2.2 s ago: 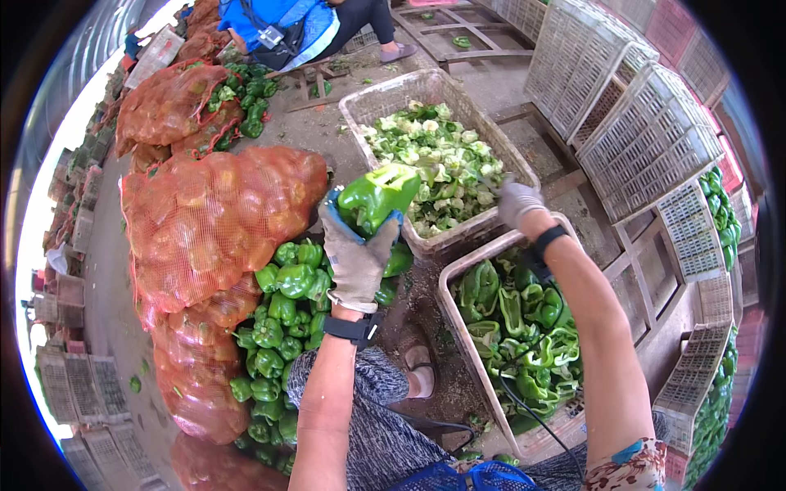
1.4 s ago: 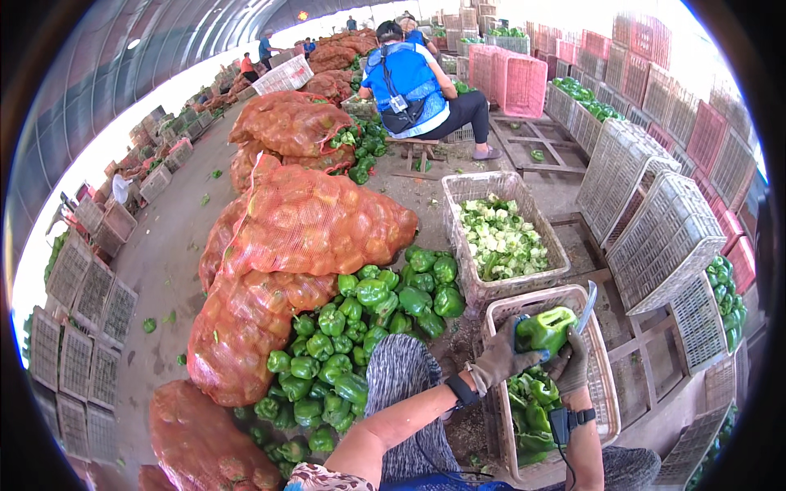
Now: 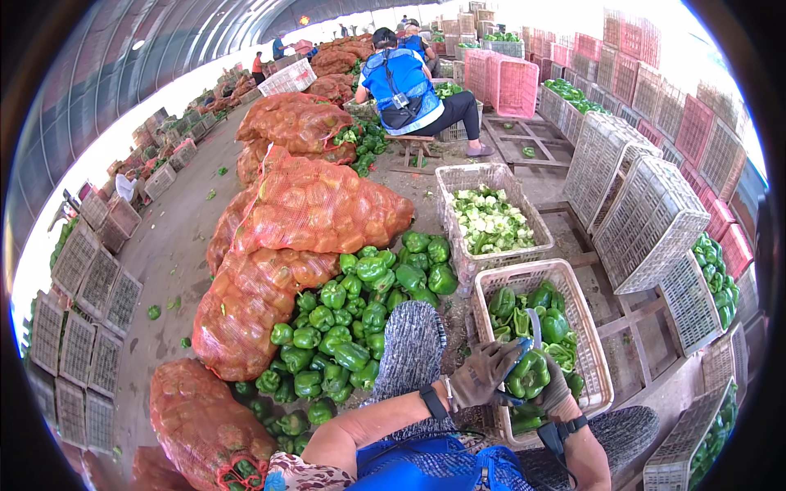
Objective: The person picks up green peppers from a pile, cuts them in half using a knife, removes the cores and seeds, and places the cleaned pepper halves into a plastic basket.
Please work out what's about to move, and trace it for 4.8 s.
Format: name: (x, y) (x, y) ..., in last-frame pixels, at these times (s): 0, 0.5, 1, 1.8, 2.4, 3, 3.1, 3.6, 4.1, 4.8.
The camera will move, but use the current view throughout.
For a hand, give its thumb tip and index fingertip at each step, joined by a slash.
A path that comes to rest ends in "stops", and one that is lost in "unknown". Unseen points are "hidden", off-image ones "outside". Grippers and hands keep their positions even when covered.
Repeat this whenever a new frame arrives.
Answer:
curved knife: (536, 338) (538, 342) (519, 358) (536, 359) (546, 359) (580, 342) (588, 330) (569, 334) (590, 332) (570, 311)
green bell pepper: (528, 374) (524, 359) (495, 345) (514, 362) (506, 306) (537, 345) (537, 345) (524, 345) (536, 352) (510, 343)
left hand: (511, 397)/(522, 343) (519, 384)/(516, 336) (475, 322)/(495, 332) (513, 376)/(505, 340) (515, 317)/(499, 288) (534, 362)/(517, 327) (533, 357)/(508, 329) (527, 353)/(513, 335) (524, 353)/(526, 337) (504, 360)/(510, 315)
right hand: (541, 352)/(524, 354) (543, 354)/(522, 360) (512, 385)/(517, 387) (498, 385)/(496, 384) (543, 362)/(530, 372) (557, 351)/(555, 350) (557, 351)/(559, 345) (542, 355)/(550, 345) (564, 350)/(563, 347) (554, 324)/(555, 329)

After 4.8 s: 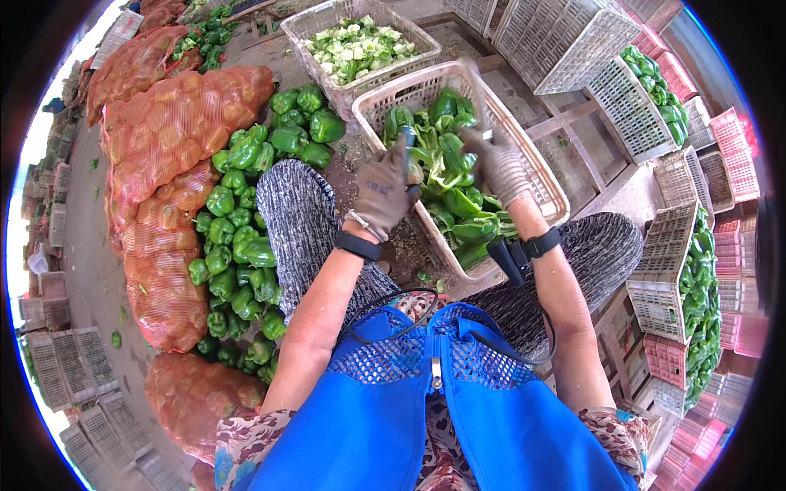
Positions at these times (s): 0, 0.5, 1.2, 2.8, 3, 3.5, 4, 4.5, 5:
curved knife: (479, 108) (472, 133) (466, 140) (484, 154) (493, 159) (495, 178) (470, 183) (420, 159) (452, 146)
green bell pepper: (415, 166) (431, 172) (433, 175) hidden hidden hidden hidden hidden hidden
green bell pepper: hidden hidden hidden hidden hidden (267, 249) (268, 242) (273, 151) (418, 161)
left hand: (417, 188)/(400, 132) (439, 185)/(415, 140) (424, 168)/(432, 166) (359, 46)/(358, 36) (270, 87)/(272, 83) (277, 276)/(273, 247) (277, 248)/(257, 240) (288, 175)/(270, 145) (424, 207)/(405, 136)
right hand: (463, 128)/(467, 134) (460, 160)/(460, 155) (448, 170)/(448, 169) (487, 157)/(472, 172) (496, 162)/(480, 176) (491, 190)/(487, 193) (468, 197)/(463, 197) (415, 196)/(414, 176) (451, 192)/(441, 165)

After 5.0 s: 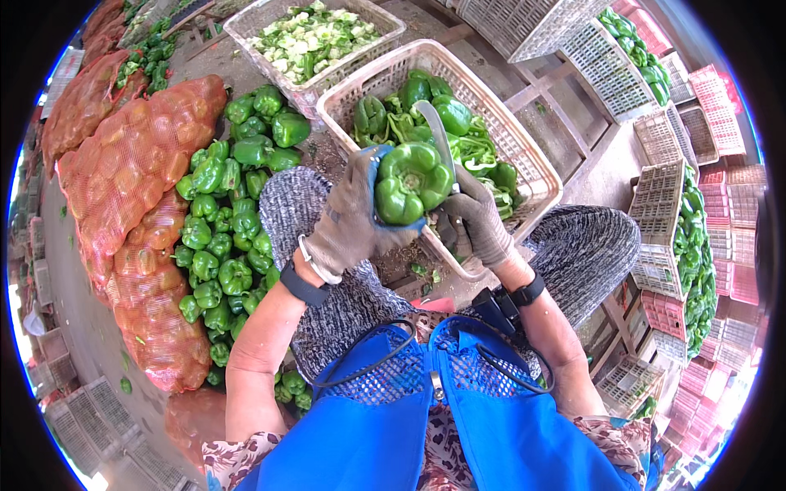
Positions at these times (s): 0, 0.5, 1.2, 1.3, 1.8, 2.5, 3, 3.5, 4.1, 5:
curved knife: (442, 150) (433, 179) (438, 191) (431, 189) (449, 145) (451, 173) (495, 141) (498, 75) (421, 140) (467, 122)
green bell pepper: (411, 182) (405, 162) (433, 160) (412, 150) (418, 161) (431, 184) (447, 187) (371, 156) (423, 181) hidden
left hand: (422, 228)/(391, 151) (424, 197)/(382, 151) (433, 193)/(406, 142) (424, 176)/(389, 137) (421, 187)/(411, 151) (437, 199)/(422, 171) (427, 192)/(431, 181) (386, 171)/(358, 150) (442, 199)/(424, 173) (194, 90)/(207, 79)
right hand: (448, 204)/(432, 172) (447, 224)/(456, 173) (429, 201)/(427, 185) (430, 207)/(427, 196) (457, 176)/(443, 176) (444, 215)/(463, 174) (486, 173)/(482, 179) (488, 88)/(479, 104) (430, 171)/(440, 163) (476, 137)/(465, 144)

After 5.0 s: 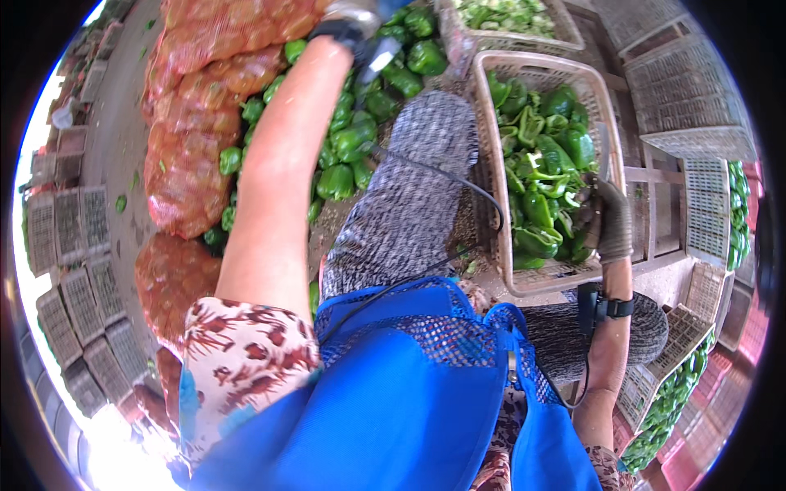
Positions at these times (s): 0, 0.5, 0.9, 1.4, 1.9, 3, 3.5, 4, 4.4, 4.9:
curved knife: (603, 166) (607, 185) (597, 203) (582, 160) (619, 183) (635, 173) (583, 108) (541, 31) (510, 14) (492, 10)
green bell pepper: hidden (279, 195) (296, 181) (345, 74) (593, 163) (589, 170) (544, 103) (514, 23) (507, 4) outside
left hand: outside (299, 198)/(281, 191) (322, 189)/(295, 177) (333, 96)/(335, 73) (576, 136)/(582, 139) (562, 140)/(551, 180) (532, 134)/(521, 64) (514, 43)/(492, 12) (509, 24)/outside (482, 14)/outside
right hand: (603, 183)/(589, 180) (597, 197)/(587, 189) (597, 215)/(589, 210) (577, 181)/(568, 178) (616, 184)/(596, 185) (616, 191)/(604, 184) (589, 122)/(571, 132) (546, 59)/(556, 42) (517, 39)/(532, 32) (506, 35)/(519, 23)

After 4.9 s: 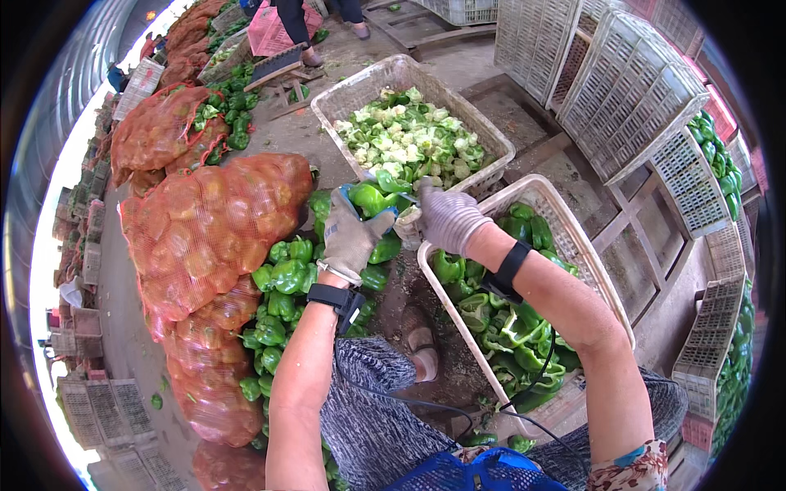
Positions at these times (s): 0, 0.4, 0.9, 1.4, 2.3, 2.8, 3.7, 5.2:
curved knife: (399, 194) (379, 195) (375, 189) (402, 188) (530, 222) (592, 331) (606, 322) (620, 306)
green bell pepper: (373, 196) (366, 195) (358, 188) (367, 190) (476, 253) (546, 355) (559, 332) (499, 324)
left hand: (392, 216)/(341, 191) (385, 214)/(343, 191) (383, 201)/(337, 184) (383, 204)/(346, 183) (476, 281)/(457, 223) (551, 366)/(541, 322) (514, 311)/(509, 294) (512, 345)/(481, 308)
right hand: (425, 219)/(432, 190) (409, 225)/(413, 198) (408, 216)/(414, 190) (433, 204)/(434, 176) (519, 257)/(510, 267) (560, 372)/(555, 369) (575, 351)/(576, 341) (603, 344)/(598, 326)

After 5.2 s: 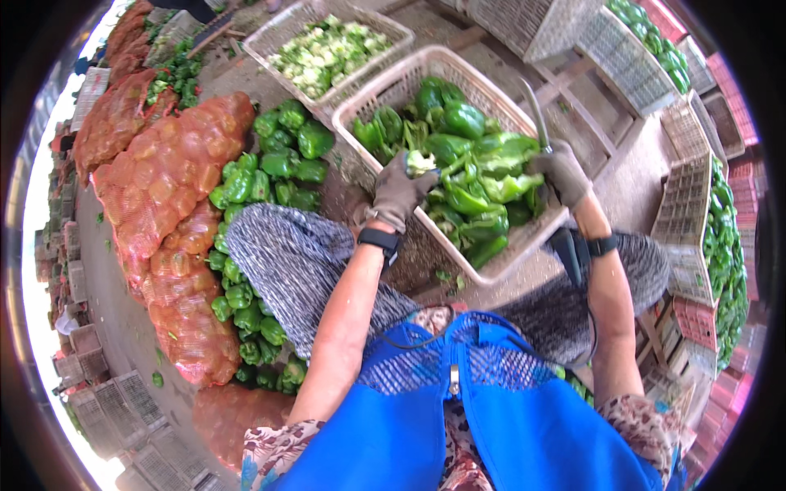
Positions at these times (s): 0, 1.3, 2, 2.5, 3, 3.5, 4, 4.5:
curved knife: (539, 125) (600, 99) (535, 105) (476, 171) (483, 202) (430, 156) (483, 97) (518, 108)
green bell pepper: hidden hidden (310, 278) (310, 278) (297, 257) (205, 205) (443, 116) (481, 133)
left hand: (436, 177)/(403, 155) (520, 189)/(494, 149) (189, 349)/(194, 353) (336, 290)/(330, 265) (315, 276)/(307, 261) (201, 215)/(209, 206) (438, 141)/(425, 124) (490, 177)/(461, 130)
right hand: (532, 164)/(524, 151) (606, 109)/(579, 106) (547, 106)/(526, 107) (480, 185)/(475, 186) (486, 216)/(481, 214) (439, 200)/(439, 193) (466, 144)/(468, 141) (494, 150)/(490, 152)

